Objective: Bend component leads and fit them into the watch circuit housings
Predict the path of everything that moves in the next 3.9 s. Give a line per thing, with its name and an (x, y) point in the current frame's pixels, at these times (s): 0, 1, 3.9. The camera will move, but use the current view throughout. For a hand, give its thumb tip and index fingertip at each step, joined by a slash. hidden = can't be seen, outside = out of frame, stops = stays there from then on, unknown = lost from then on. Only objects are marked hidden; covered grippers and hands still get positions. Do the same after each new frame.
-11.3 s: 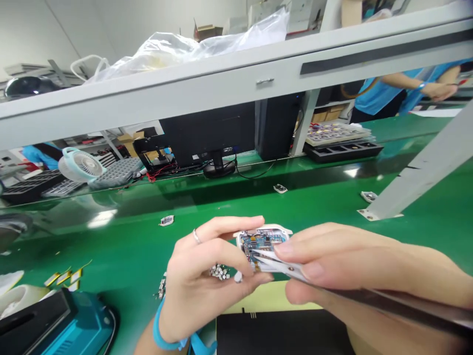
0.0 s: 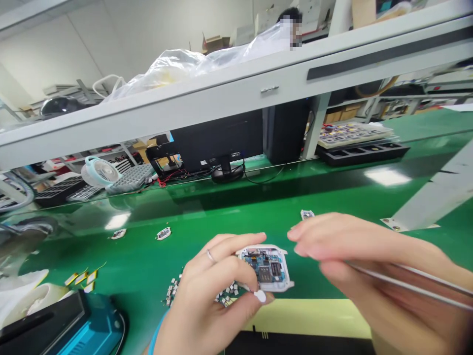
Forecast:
metal tweezers with white tips: (392, 281) (275, 286) (358, 304)
left hand: (261, 286)/(256, 296) (255, 276)/(265, 289) (255, 282)/(256, 290)
right hand: (309, 258)/(297, 260) (274, 249)/(269, 259) (308, 317)/(315, 297)

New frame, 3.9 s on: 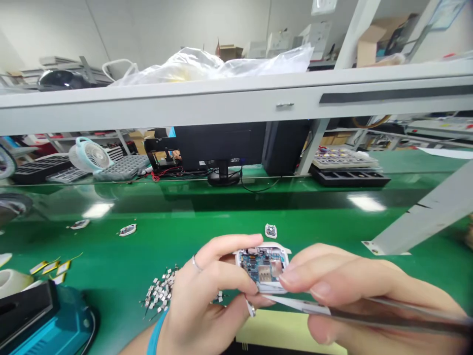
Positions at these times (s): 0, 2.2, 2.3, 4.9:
white watch circuit housing: (264, 267) (270, 290) (269, 290) (272, 305)
left hand: (252, 288)/(257, 296) (288, 348)/(263, 302) (286, 347)/(263, 301) outside/(263, 309)

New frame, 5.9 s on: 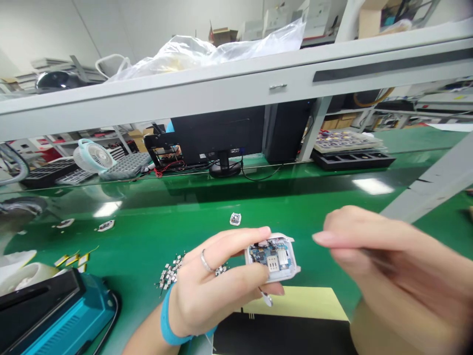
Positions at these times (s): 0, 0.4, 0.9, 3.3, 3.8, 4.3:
metal tweezers with white tips: (381, 259) (297, 289) (302, 294) hidden hidden hidden
white watch circuit housing: (272, 258) (271, 251) (267, 256) (183, 218) stops
white watch circuit housing: (235, 219) (235, 219) (235, 219) hidden (226, 214) (257, 242)
left hand: (269, 280)/(269, 275) (272, 267)/(269, 263) (271, 273)/(270, 245) (222, 224)/(219, 218) (231, 223)/(228, 194) (253, 258)/(225, 189)
right hand: (332, 244)/(326, 246) (280, 242)/(274, 242) (276, 244)/(273, 246) unknown

